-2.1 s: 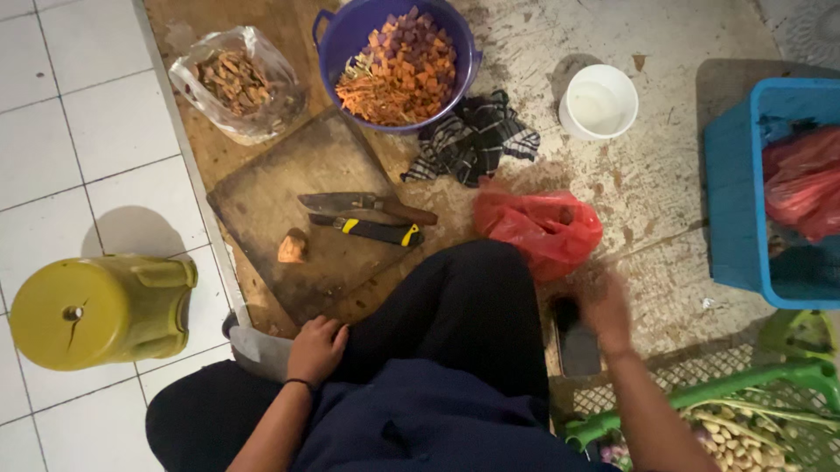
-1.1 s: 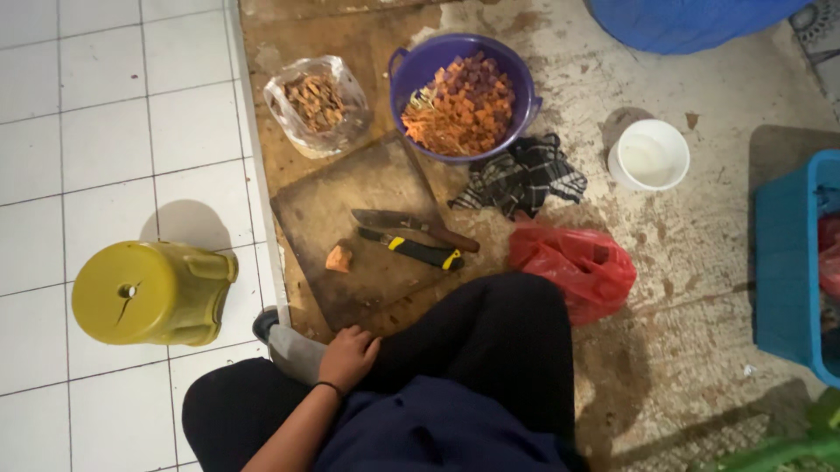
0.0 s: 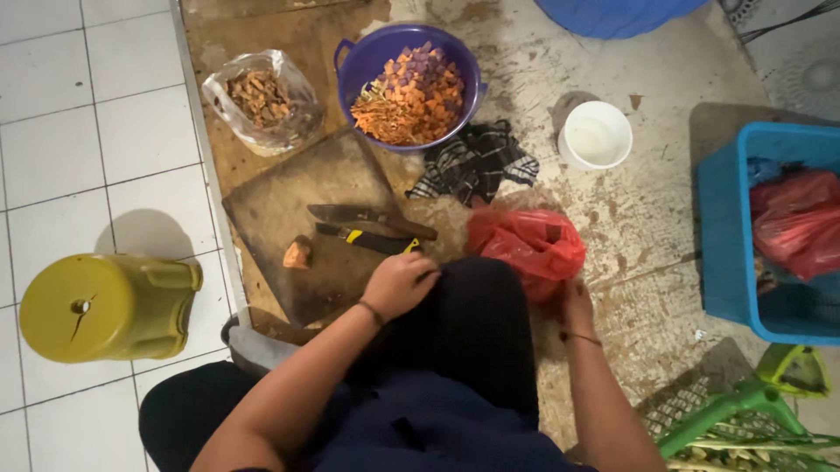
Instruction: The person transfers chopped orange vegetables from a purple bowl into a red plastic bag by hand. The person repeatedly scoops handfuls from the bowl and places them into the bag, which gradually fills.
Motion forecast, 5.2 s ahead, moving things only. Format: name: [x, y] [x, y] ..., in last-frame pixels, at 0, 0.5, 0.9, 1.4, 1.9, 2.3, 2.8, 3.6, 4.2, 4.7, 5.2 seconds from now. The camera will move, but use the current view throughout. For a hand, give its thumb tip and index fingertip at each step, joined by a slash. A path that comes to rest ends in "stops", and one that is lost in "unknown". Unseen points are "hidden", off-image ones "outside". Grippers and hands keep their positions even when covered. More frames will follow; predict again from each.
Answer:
red plastic bag: [530, 246] [536, 231] [525, 213] [514, 243] [529, 240] [515, 227] [527, 227] [488, 246] [363, 300] [321, 296] [324, 354]
left hand: [432, 278]/[429, 274] [461, 260]/[460, 257] [475, 256]/[477, 229] [490, 264]/[496, 257] [486, 250]/[488, 243] [469, 227]/[475, 224] [484, 218]/[486, 216] [434, 313]/[444, 305] [311, 283]/[302, 262] [311, 332]/[311, 316] [294, 342]/[315, 333]
right hand: [571, 271]/[560, 275] [593, 234]/[589, 233] [551, 219]/[546, 215] [539, 261]/[538, 256] [578, 237]/[572, 234] [567, 207]/[560, 207] [570, 241]/[560, 237] [563, 252]/[532, 213] [410, 331]/[398, 325] [340, 319]/[332, 318] [324, 368]/[313, 358]

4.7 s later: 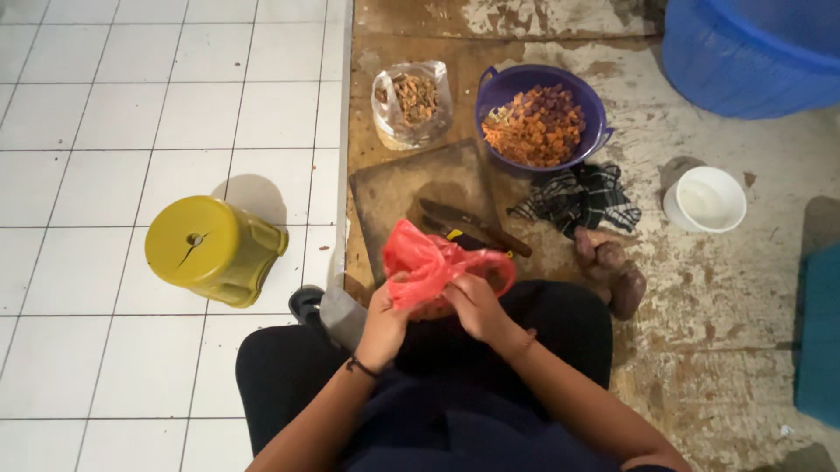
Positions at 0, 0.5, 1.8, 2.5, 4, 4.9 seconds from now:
red plastic bag: [436, 266] [418, 322] [408, 304] [412, 291] [412, 266] [415, 272]
purple bowl with handles: [541, 118] [541, 118] [541, 118] [541, 118] [562, 183] [563, 181]
left hand: [420, 294]/[422, 281] [399, 302]/[416, 300] [410, 292]/[418, 286] [380, 279]/[386, 273] [368, 265]/[374, 266] [372, 268]/[376, 277]
right hand: [443, 293]/[436, 291] [409, 339]/[402, 327] [415, 344]/[396, 330] [449, 291]/[437, 284] [620, 232]/[603, 227] [495, 206]/[503, 207]

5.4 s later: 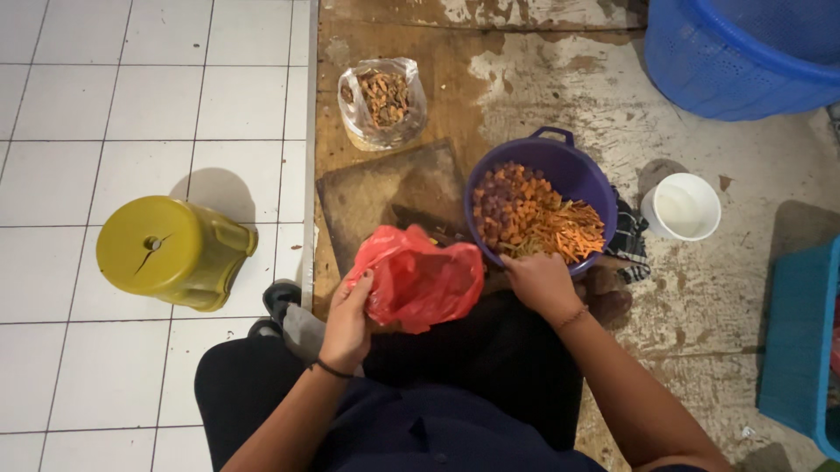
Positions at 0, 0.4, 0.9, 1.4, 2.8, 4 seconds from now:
left hand: [366, 275]/[379, 267] [377, 263]/[386, 256] [371, 270]/[380, 258] stops
right hand: [506, 275]/[502, 260] [487, 225]/[494, 175] [477, 216]/[488, 181] [483, 193]/[488, 180] [452, 239]/[442, 229] [493, 211]/[487, 192]

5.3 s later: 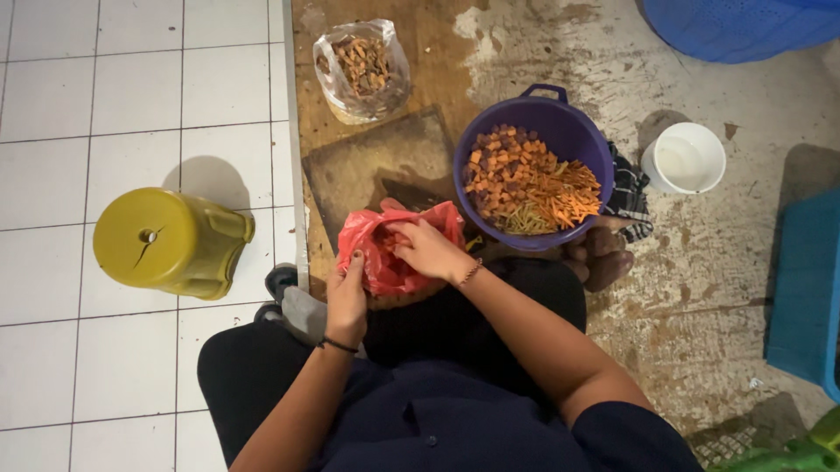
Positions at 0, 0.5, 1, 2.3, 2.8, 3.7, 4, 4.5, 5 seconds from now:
handful of diced orange vegetables: hidden hidden [483, 171] [490, 173] [402, 236] [408, 245] hidden hidden hidden
right hand: [395, 246]/[387, 227] [477, 179]/[494, 137] [472, 193]/[480, 142] [498, 164]/[496, 150] [397, 246]/[387, 231] [477, 176]/[499, 132] [473, 180]/[495, 139] [480, 181]/[493, 139] [479, 169]/[491, 146]

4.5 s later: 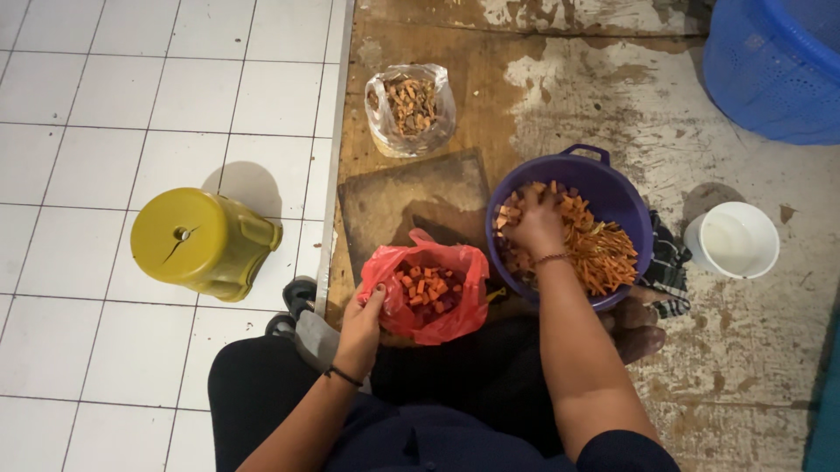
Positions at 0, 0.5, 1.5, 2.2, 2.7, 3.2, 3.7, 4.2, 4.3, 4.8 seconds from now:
red plastic bag: [427, 290] [426, 291] [421, 284] [428, 281] [428, 283] [430, 283] [427, 278] [416, 275] [419, 275] [428, 283]
handful of diced orange vegetables: [517, 208] [519, 210] [436, 254] [426, 282] hidden hidden hidden hidden hidden hidden
handful of diced orange vegetables: hidden hidden hidden hidden hidden [530, 197] [554, 204] [413, 272] hidden hidden
left hand: [382, 289]/[391, 277] [382, 288]/[390, 276] [386, 275]/[392, 259] [383, 278]/[392, 264] [386, 281]/[394, 267] [385, 281]/[394, 266] [381, 274]/[390, 263] [381, 271]/[392, 260] [381, 272]/[392, 264] [380, 280]/[391, 267]
right hand: [508, 226]/[527, 187] [509, 214]/[524, 194] [434, 268]/[426, 250] [506, 208]/[521, 184] [506, 212]/[524, 187] [516, 201]/[531, 188] [565, 186]/[552, 184] [405, 274]/[398, 254] [408, 277]/[400, 256] [554, 188]/[572, 175]

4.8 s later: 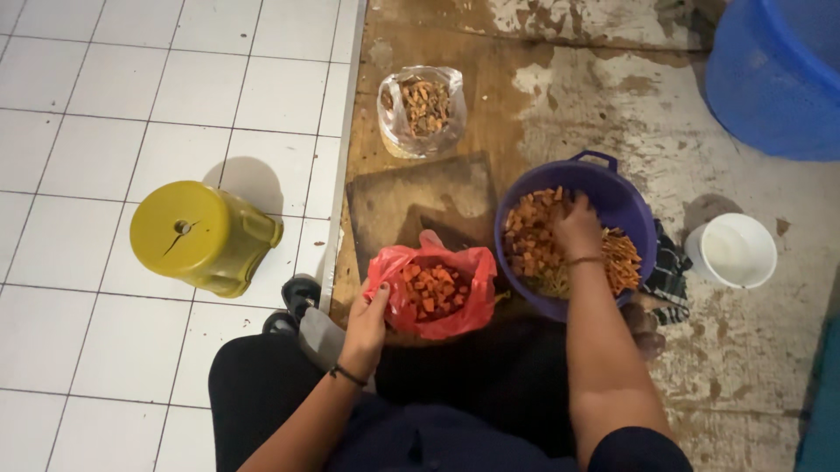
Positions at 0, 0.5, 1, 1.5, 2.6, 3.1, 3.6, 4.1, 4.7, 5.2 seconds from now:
handful of diced orange vegetables: hidden hidden hidden [521, 211] [448, 256] [431, 267] [433, 284] hidden hidden hidden
handful of diced orange vegetables: hidden hidden hidden hidden hidden hidden hidden hidden [532, 208] [557, 217]
left hand: [386, 285]/[396, 273] [387, 286]/[399, 273] [389, 288]/[400, 275] [388, 287]/[399, 276] [393, 269]/[399, 258] [385, 271]/[395, 261] [388, 283]/[398, 272] [390, 284]/[399, 270] [387, 282]/[397, 270] [389, 276]/[400, 270]
right hand: [557, 201]/[575, 188] [511, 221]/[532, 191] [513, 212]/[528, 195] [524, 209]/[528, 199] [448, 244]/[449, 237] [441, 261]/[436, 250] [514, 235]/[524, 201] [527, 223]/[528, 202] [526, 215]/[532, 205] [565, 196]/[554, 200]

